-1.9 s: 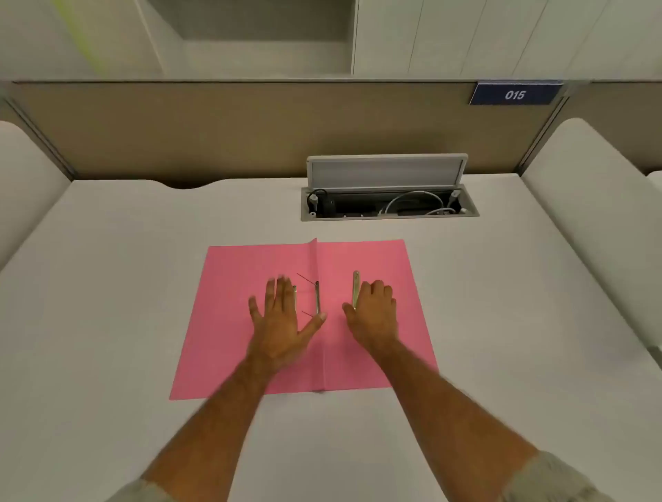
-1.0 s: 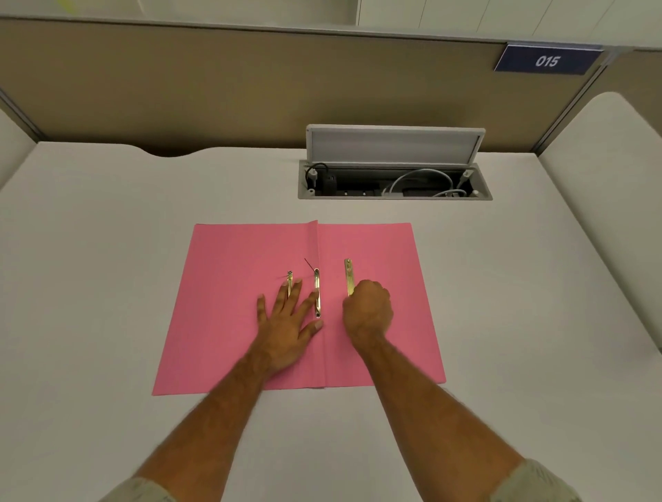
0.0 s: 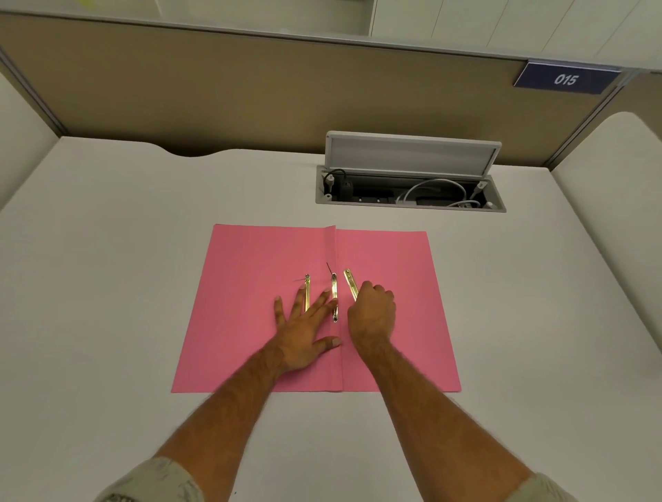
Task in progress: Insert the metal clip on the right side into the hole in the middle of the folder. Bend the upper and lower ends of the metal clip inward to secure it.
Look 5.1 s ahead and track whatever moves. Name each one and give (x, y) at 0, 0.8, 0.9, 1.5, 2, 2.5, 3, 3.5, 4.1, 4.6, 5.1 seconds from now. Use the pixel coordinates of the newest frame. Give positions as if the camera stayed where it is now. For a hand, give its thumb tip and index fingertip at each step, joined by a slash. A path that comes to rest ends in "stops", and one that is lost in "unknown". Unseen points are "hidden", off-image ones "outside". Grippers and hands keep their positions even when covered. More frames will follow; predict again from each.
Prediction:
gold metal clip bar: (354, 289) (349, 282) (345, 280) (336, 283) (334, 289) (330, 289) (329, 288) (330, 291) stops
left hand: (341, 337)/(335, 294) (340, 337)/(334, 295) (341, 336)/(335, 295) (340, 336)/(335, 294) (340, 336)/(337, 294) (334, 307)/(338, 290) (334, 306)/(338, 288) (340, 314)/(340, 292) (345, 326)/(330, 289) (339, 322)/(332, 288) (337, 322)/(333, 292)
right hand: (360, 303)/(365, 294) (354, 286)/(349, 288) (349, 283)/(345, 286) (343, 284)/(338, 285) (340, 293)/(336, 291) (334, 291)/(330, 286) (331, 293)/(327, 286) (333, 298)/(332, 292) (339, 296)/(340, 294) (337, 287)/(335, 277) (340, 268)/(338, 273)

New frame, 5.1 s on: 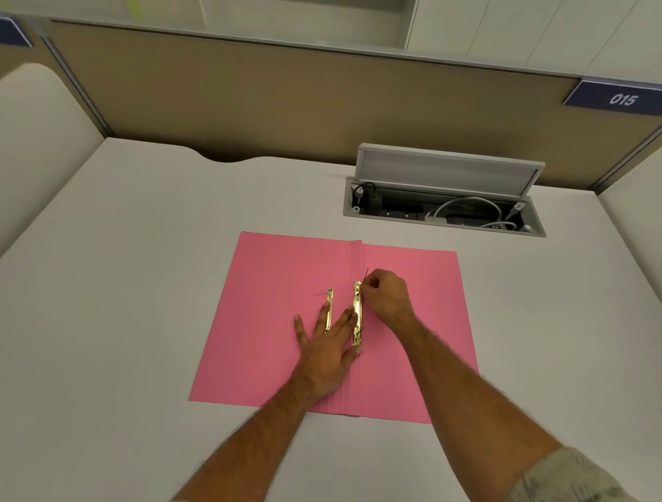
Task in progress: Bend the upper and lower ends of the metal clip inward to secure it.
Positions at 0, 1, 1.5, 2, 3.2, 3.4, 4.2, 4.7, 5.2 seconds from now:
right hand: (365, 285)/(363, 290) (360, 283)/(362, 285) (358, 283)/(354, 282) (356, 278)/(358, 281) (368, 342)/(358, 338) (363, 343)/(357, 343) (358, 360)/(356, 367) (354, 376)/(354, 373) (366, 355)/(363, 361)

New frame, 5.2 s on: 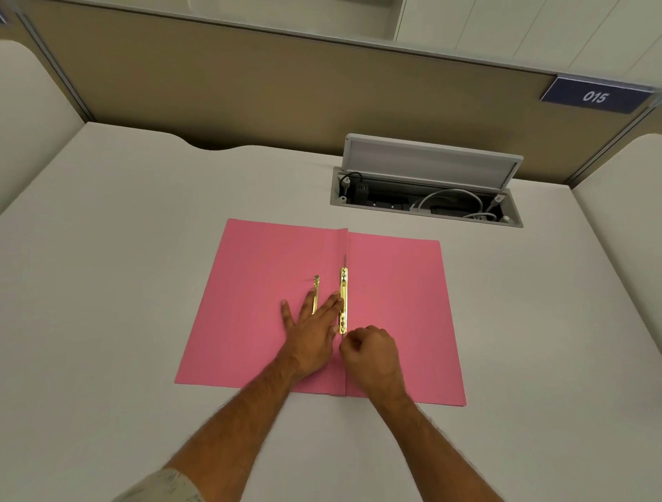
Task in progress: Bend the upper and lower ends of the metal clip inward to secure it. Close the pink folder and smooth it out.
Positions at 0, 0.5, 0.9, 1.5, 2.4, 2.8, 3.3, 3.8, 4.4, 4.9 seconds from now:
pink folder: (329, 307) (329, 307) (329, 307) (329, 309) (371, 323) (400, 322) (405, 311) (399, 308) (391, 314) (383, 316)
left hand: (332, 321)/(340, 293) (318, 311)/(321, 285) (241, 305)/(218, 291) (214, 295)/(196, 292) (332, 231)/(332, 236) (417, 242)/(396, 224) (468, 270)/(432, 251) (453, 303)/(405, 279) (376, 325)/(335, 291) (342, 315)/(337, 303)
right hand: (350, 337)/(347, 343) (335, 360)/(344, 305) (334, 358)/(344, 303) (334, 358)/(344, 304) (384, 256)/(402, 241) (437, 236)/(443, 226) (463, 247)/(462, 230) (447, 278)/(458, 256) (417, 320)/(437, 293) (402, 331)/(427, 297)

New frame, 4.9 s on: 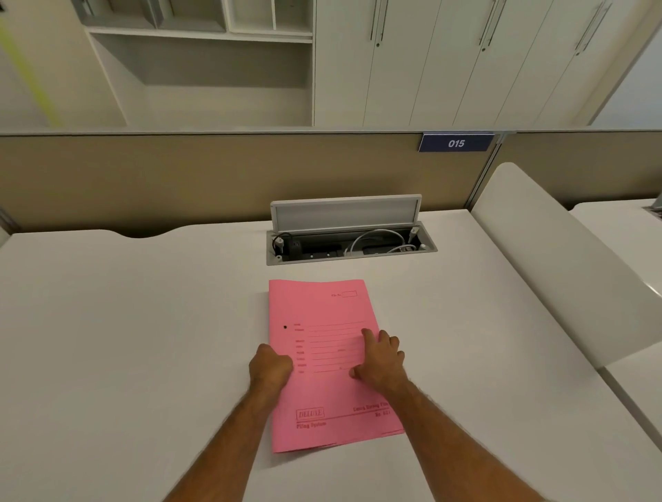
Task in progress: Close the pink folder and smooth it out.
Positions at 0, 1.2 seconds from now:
pink folder: (329, 359) (221, 259)
left hand: (288, 368)/(282, 357) (179, 269)/(167, 259)
right hand: (347, 369)/(365, 332) (267, 269)/(268, 247)

